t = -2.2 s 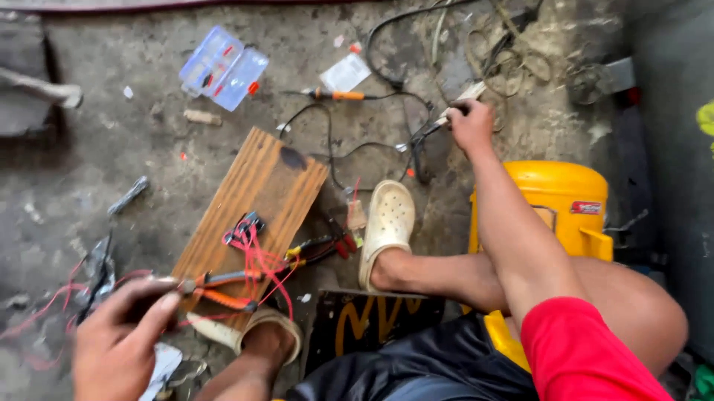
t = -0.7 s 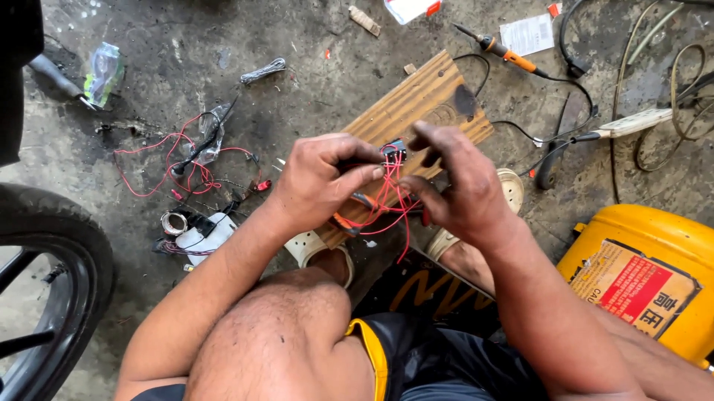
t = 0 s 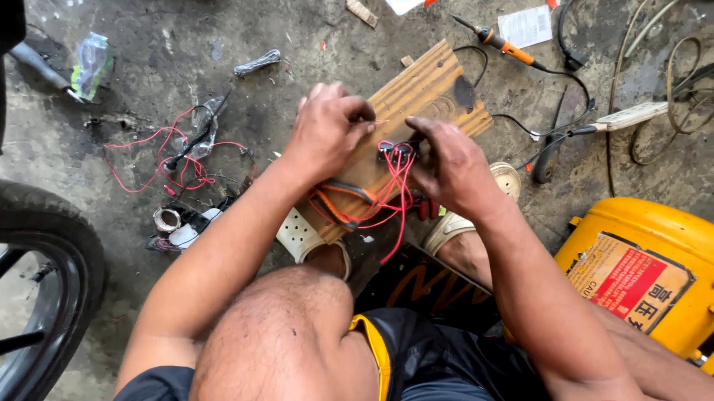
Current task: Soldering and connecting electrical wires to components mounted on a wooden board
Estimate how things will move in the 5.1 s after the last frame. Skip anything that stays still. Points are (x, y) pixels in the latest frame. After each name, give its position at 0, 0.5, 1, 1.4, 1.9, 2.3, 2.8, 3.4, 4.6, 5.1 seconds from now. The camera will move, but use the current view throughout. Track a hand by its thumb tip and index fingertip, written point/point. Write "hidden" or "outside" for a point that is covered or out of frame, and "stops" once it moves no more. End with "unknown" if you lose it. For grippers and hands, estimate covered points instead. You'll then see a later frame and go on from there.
black relay block with red wires: (397, 150) (407, 156) (364, 151) stops
left hand: (371, 129)/(368, 122) (358, 151)/(359, 118) (343, 152)/(335, 150) (319, 150)/(316, 128) (368, 126)/(364, 112) (363, 144)/(365, 126) (360, 137)/(363, 112) (240, 177)/(238, 175) unknown
right hand: (406, 169)/(406, 127) (414, 177)/(415, 133) (358, 173)/(375, 143) (416, 169)/(422, 136) (390, 162)/(391, 142) (390, 142)/(391, 136) (414, 148)/(416, 129) (524, 132)/(526, 126) (477, 75)/(489, 44) (594, 147)/(602, 152)

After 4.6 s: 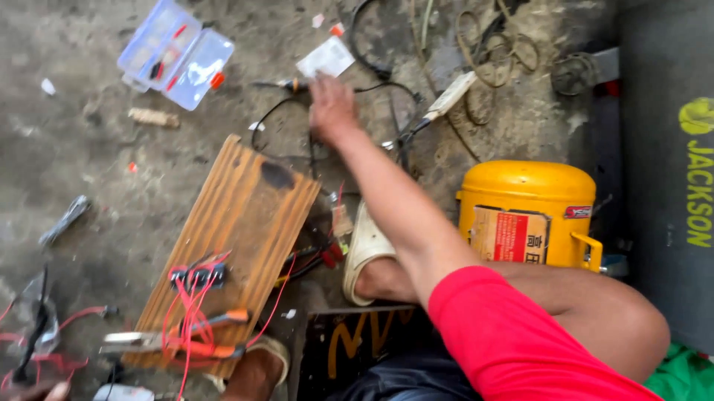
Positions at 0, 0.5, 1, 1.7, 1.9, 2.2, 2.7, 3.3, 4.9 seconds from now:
white power strip: (451, 96) (451, 96) (463, 95) (471, 93) (472, 94) (472, 97) (475, 91) (480, 90) (460, 90)
black plug with thick cord: (380, 72) (380, 72) (380, 72) (435, 88) (452, 93) (452, 95) (463, 96) (455, 84) (455, 84)
right hand: (315, 109)/(310, 79) (446, 126)/(455, 125) (445, 110)/(446, 110) (449, 122)/(454, 116) (448, 121)/(455, 113) (447, 121)/(454, 113) (450, 119)/(453, 112) (461, 112)/(460, 108) outside

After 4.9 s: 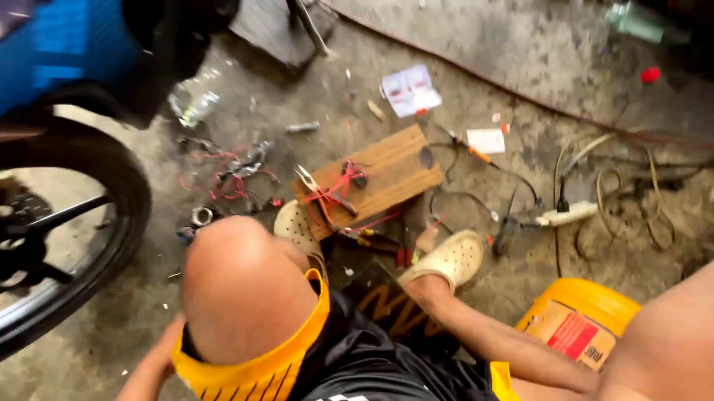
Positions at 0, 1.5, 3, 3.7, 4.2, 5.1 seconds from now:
orange soldering iron: hidden (544, 155) (541, 181) (543, 202) (436, 202) (402, 201)
coil of solder wire: (301, 127) (303, 104) (441, 200) (358, 232) (351, 205) (359, 163)
left hand: (171, 370)/(171, 359) (306, 117)/(301, 112) (450, 224)/(442, 212) (316, 269)/(372, 222) (335, 212)/(342, 214) (351, 172)/(335, 167)
right hand: (673, 150)/(667, 144) (553, 177)/(566, 164) (457, 200)/(468, 198) (461, 233)/(468, 232) (392, 243)/(398, 242) (419, 242)/(423, 233)

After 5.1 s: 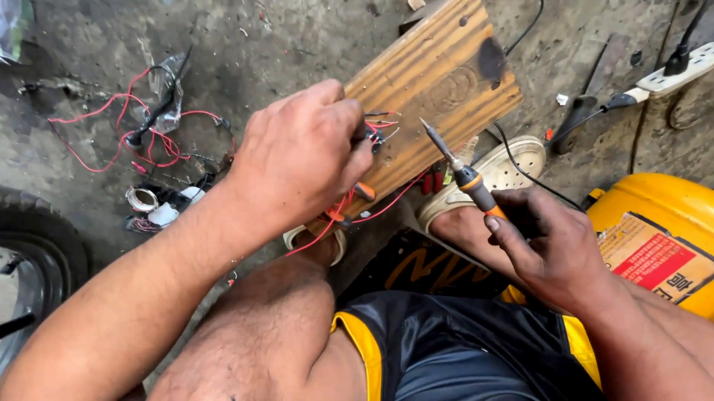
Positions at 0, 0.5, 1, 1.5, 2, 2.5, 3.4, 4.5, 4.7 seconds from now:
orange soldering iron: (470, 182) (460, 179) (455, 179) (453, 178) (453, 178) (453, 177) (449, 180) stops
left hand: (367, 143)/(335, 139) (369, 134)/(347, 123) (367, 132)/(347, 123) (367, 134)/(345, 123) (365, 132)/(343, 121) (368, 127)/(350, 122) (372, 128)/(352, 124) (368, 124)/(340, 118) (369, 124)/(341, 119)
right hand: (491, 225)/(495, 204) (483, 215)/(488, 196) (480, 212)/(482, 194) (478, 211)/(480, 193) (478, 212)/(479, 193) (476, 211)/(481, 194) (468, 214)/(478, 194) (463, 210)/(472, 195) (462, 208)/(468, 195)

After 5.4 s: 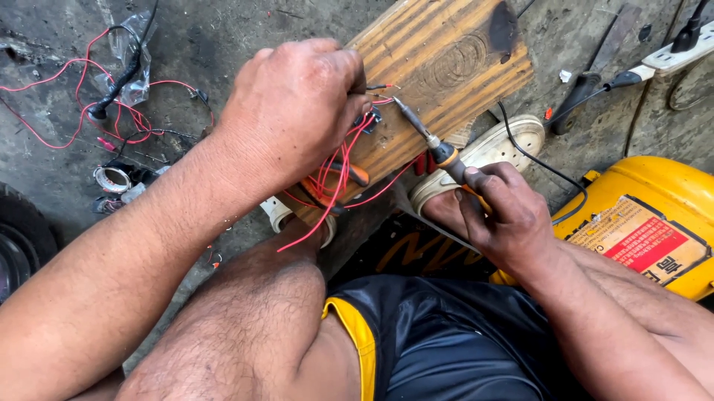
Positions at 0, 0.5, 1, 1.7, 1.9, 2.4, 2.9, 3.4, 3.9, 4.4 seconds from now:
orange soldering iron: (447, 158) (465, 157) (505, 153) (564, 184) (491, 224) (476, 223) stops
coil of solder wire: hidden hidden (423, 142) (413, 205) (409, 198) (395, 203) (397, 203) (396, 203) stops
left hand: (372, 96)/(335, 94) (365, 98)/(339, 88) (398, 145)/(379, 140) (394, 225)/(387, 206) (391, 215)/(388, 197) (382, 215)/(367, 216) (380, 213)/(367, 215) (380, 211)/(367, 214) (379, 209)/(366, 214) (382, 208)/(368, 208)
right hand: (466, 191)/(468, 178) (477, 194)/(491, 173) (478, 196)/(473, 167) (539, 221)/(558, 170) (518, 258)/(509, 228) (500, 256)/(496, 230) stops

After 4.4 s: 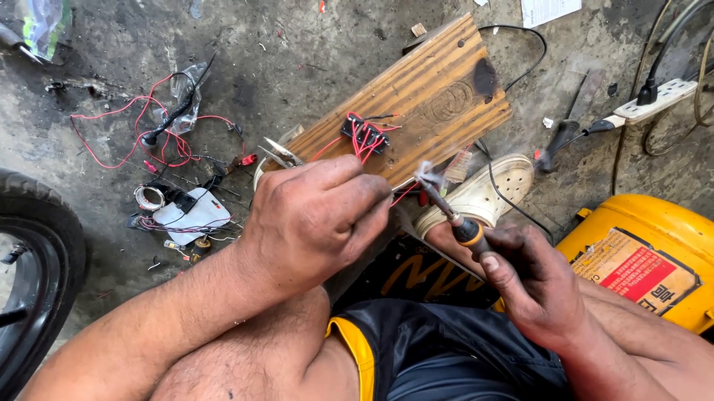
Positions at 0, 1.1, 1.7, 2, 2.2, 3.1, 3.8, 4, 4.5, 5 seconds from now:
orange soldering iron: (467, 233) (445, 183) (443, 181) stops
coil of solder wire: (399, 187) hidden (398, 127) (398, 128) hidden hidden (399, 127) (400, 127) hidden hidden
left hand: (388, 195)/(378, 196) (392, 127)/(378, 129) (390, 127)/(380, 120) (393, 127)/(380, 122) (391, 127)/(376, 128) (389, 122)/(379, 121) (392, 124)/(380, 124) (393, 122)/(380, 122) stops
right hand: (491, 259)/(488, 242) (456, 213)/(467, 202) (456, 212)/(465, 199) stops

